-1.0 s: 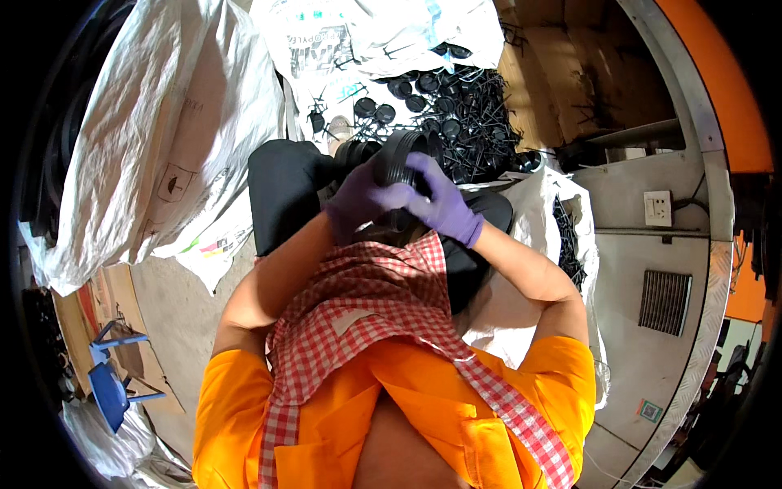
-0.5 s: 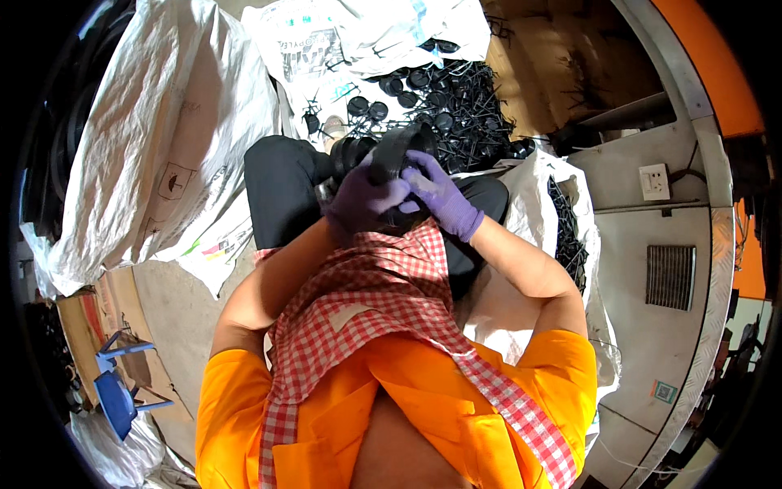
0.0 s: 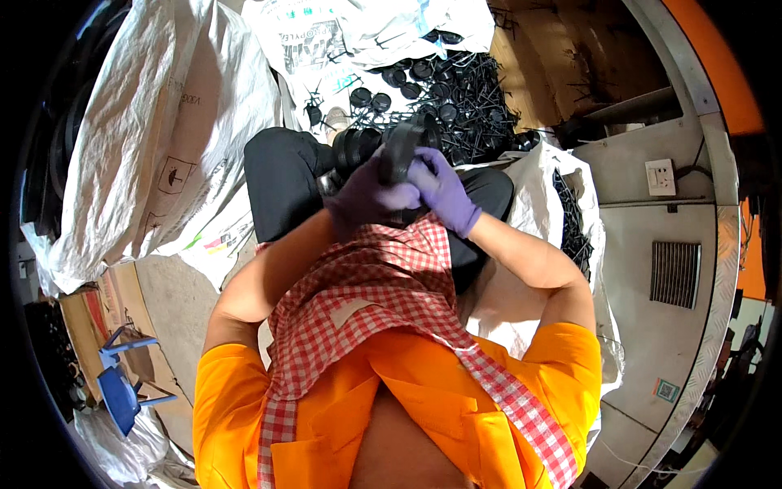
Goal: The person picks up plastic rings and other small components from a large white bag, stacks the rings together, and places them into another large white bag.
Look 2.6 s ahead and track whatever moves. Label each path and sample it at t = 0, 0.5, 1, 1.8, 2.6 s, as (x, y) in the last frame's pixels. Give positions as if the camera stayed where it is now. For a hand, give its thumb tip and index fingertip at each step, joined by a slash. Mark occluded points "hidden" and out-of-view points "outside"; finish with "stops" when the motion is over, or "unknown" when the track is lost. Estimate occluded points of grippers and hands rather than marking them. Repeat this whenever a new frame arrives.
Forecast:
black plastic ring: (398, 155) (421, 162) (449, 138) (487, 116) outside
stack of black plastic rings: (373, 145) (373, 145) (395, 155) (403, 111) (81, 64)
left hand: (418, 194)/(422, 166) (422, 202)/(420, 157) (367, 160)/(337, 151) (383, 129)/(344, 112) unknown
right hand: (411, 168)/(407, 158) (408, 172)/(416, 143) (456, 130)/(459, 128) (472, 137)/(472, 126) (134, 2)/outside

